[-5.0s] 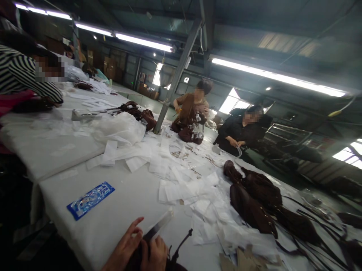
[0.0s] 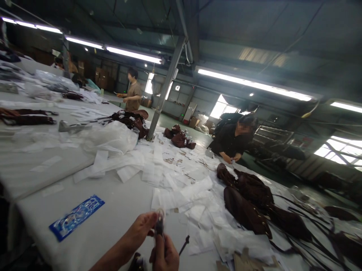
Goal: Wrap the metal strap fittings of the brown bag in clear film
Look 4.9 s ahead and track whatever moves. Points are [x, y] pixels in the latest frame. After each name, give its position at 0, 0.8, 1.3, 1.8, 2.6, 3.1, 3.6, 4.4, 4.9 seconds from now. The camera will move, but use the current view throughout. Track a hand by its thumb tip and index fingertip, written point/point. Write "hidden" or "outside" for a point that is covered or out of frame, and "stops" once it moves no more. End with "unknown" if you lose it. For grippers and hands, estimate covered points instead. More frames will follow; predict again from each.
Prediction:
brown leather bag with strap: [148, 262] [145, 265] [144, 258] [151, 261] [152, 266] outside [145, 265] stops
translucent film sleeve: [160, 222] [163, 211] [155, 215] [163, 223] [174, 232] [170, 232] [167, 231] [162, 233] [158, 225]
left hand: [160, 210]/[163, 224] [146, 246]/[148, 253] [153, 212]/[159, 225] [162, 226]/[163, 239] [164, 235]/[169, 232] [168, 244]/[165, 253] [164, 233]/[158, 244] [156, 249]/[158, 244] [162, 229]/[154, 239]
right hand: [159, 231]/[153, 239] [158, 211]/[157, 211] [148, 233]/[146, 237] [188, 233]/[172, 233] [185, 217]/[183, 228] [166, 224]/[166, 241] unknown

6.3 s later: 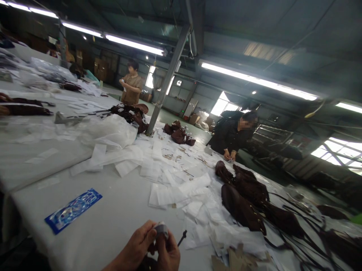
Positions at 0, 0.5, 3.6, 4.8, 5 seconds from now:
brown leather bag with strap: [148, 263] [149, 264] outside outside outside
translucent film sleeve: [161, 230] [163, 236] [151, 249] [148, 256] [147, 258]
left hand: [158, 228]/[161, 234] [160, 237]/[164, 239] [153, 241]/[144, 260] [149, 252]/[142, 262] [149, 253]/[140, 264]

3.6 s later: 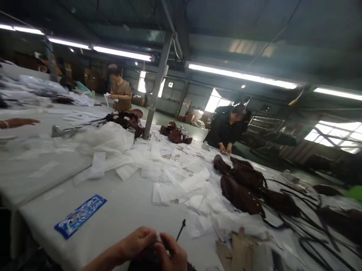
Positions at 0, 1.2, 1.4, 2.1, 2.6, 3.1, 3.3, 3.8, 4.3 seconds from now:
brown leather bag with strap: [148, 261] [147, 267] [147, 267] [153, 269] [154, 267] [174, 270] [168, 266] [162, 261] [156, 263]
translucent film sleeve: [158, 237] [156, 243] [155, 245] [156, 245] [158, 244] [158, 243] [157, 234] [151, 223] [151, 225]
brown cardboard strip: hidden hidden hidden hidden hidden hidden [238, 250] [236, 235] [162, 234]
left hand: [159, 230]/[152, 248] [156, 239]/[151, 250] [155, 239]/[149, 251] [159, 244]/[156, 257] [160, 242]/[157, 254] [156, 236]/[154, 249] [158, 228]/[157, 238] [150, 214]/[151, 223] [152, 214]/[153, 228]

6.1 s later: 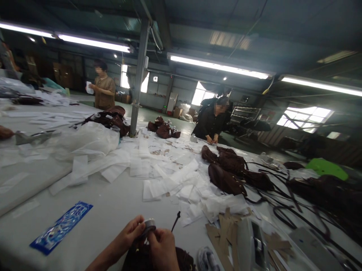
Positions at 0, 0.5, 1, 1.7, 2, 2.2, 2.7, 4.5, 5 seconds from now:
translucent film sleeve: [149, 226] [151, 231] [153, 234] [154, 232] [154, 230] [157, 229] [156, 226] hidden hidden
brown cardboard strip: [152, 236] [154, 241] [155, 241] [153, 225] [150, 221] [153, 220] [153, 217] hidden hidden
left hand: [147, 222]/[145, 230] [149, 230]/[145, 235] [150, 234]/[147, 239] [151, 233]/[148, 236] [152, 232]/[150, 237] [153, 230]/[152, 236] [155, 225]/[156, 231] unknown
right hand: [147, 226]/[146, 243] [152, 236]/[149, 242] [153, 237]/[151, 245] [154, 234]/[154, 237] [156, 227]/[152, 231] [155, 227]/[151, 221] [156, 224]/[160, 213] unknown

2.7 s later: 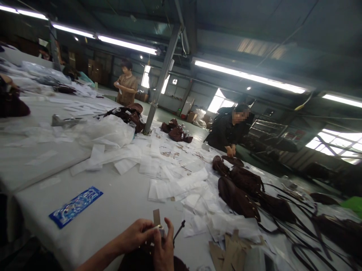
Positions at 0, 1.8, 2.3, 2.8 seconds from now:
brown cardboard strip: [157, 221] hidden hidden [158, 236]

